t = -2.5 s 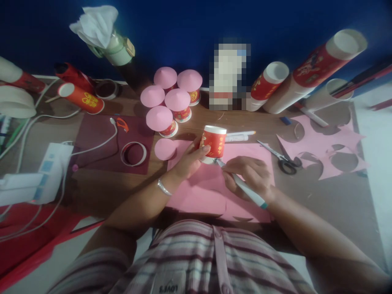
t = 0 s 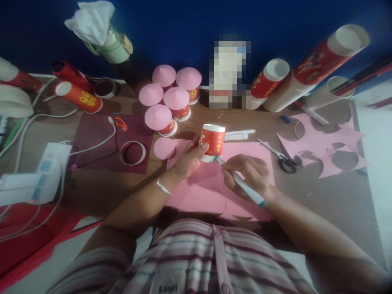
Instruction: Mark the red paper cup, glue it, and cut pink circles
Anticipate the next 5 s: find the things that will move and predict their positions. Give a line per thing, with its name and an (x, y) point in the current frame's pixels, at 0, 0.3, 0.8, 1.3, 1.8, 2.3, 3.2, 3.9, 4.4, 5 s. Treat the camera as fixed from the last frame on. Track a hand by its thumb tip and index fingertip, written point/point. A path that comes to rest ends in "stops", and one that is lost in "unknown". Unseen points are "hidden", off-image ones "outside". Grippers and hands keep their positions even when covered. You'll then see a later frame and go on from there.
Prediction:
left hand: (208, 142)/(215, 138) (209, 142)/(215, 138) (201, 139)/(205, 138) (206, 140)/(215, 137) (209, 142)/(216, 138) stops
right hand: (226, 167)/(225, 171) (225, 169)/(224, 173) (223, 179)/(223, 181) (220, 180)/(218, 183) (221, 172)/(220, 174) (221, 171)/(220, 174) (221, 170)/(220, 175) (223, 170)/(221, 175) (224, 168)/(224, 172) (223, 172)/(222, 178)

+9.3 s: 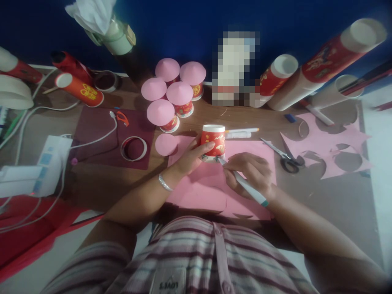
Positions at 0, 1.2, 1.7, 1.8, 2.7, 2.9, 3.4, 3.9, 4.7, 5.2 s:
white marker with teal band: (243, 182) (243, 181) (244, 180) (244, 180) (243, 182) (242, 182) (243, 191) (239, 190) (241, 183) (241, 181)
right hand: (227, 168)/(225, 172) (226, 167)/(225, 168) (227, 165)/(226, 167) (227, 165)/(226, 167) (226, 166)/(226, 170) (227, 166)/(226, 170) (224, 179)/(224, 182) (220, 179)/(220, 182) (224, 167)/(224, 171) (225, 166)/(223, 169)

